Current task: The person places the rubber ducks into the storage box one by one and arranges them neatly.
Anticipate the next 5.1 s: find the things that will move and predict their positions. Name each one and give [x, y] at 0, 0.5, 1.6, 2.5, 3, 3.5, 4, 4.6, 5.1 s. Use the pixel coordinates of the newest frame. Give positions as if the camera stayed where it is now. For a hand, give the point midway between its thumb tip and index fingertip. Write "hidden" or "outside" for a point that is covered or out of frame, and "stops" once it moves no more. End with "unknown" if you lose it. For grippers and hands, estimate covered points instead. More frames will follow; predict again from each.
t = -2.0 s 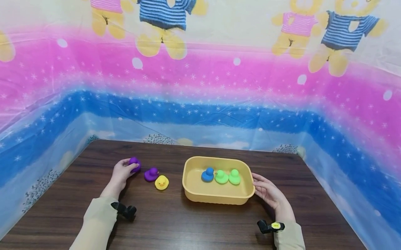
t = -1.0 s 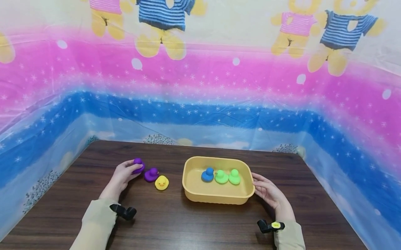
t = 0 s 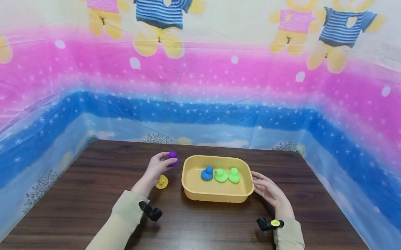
purple rubber duck: [172, 159] [196, 161] [232, 179] [238, 186] [239, 188] stops
left hand: [172, 155] [194, 157] [231, 175] [236, 185] [236, 188] [235, 188] [235, 187] [230, 184] [221, 176]

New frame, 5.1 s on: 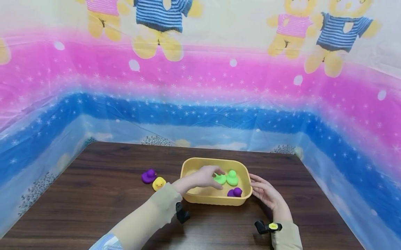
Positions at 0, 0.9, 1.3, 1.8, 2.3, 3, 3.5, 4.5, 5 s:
purple rubber duck: [149, 176] [149, 176] [149, 176] [149, 176] [149, 176] [149, 175] [146, 173] [143, 172] [146, 168]
left hand: [219, 178] [177, 154] [161, 155] [151, 161] [151, 168] [151, 172] [148, 169] [146, 167] [149, 163]

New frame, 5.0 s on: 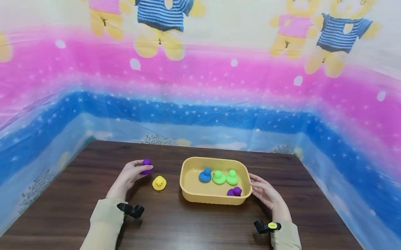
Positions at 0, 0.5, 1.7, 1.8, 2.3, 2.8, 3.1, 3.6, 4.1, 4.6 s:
purple rubber duck: [146, 167] [162, 162] [214, 176] [216, 178] [221, 183] [222, 187] stops
left hand: [149, 162] [163, 158] [213, 172] [215, 175] [220, 182] [221, 187] [220, 188] [218, 187] [215, 179] [199, 166]

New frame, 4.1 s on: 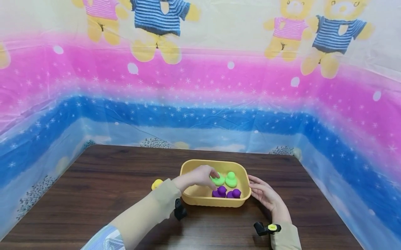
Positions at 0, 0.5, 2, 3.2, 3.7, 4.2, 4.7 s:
left hand: [214, 181] [198, 169] [159, 172] [160, 182] [159, 181] [157, 179] [158, 175]

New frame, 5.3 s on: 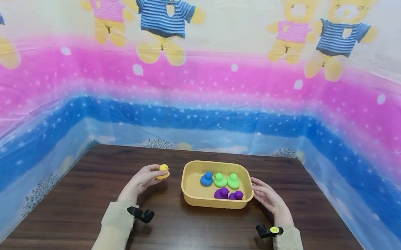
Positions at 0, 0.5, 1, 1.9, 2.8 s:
yellow rubber duck: [163, 172] [182, 167] [200, 171] [209, 185] hidden
left hand: [165, 168] [182, 163] [200, 168] [209, 182] unknown

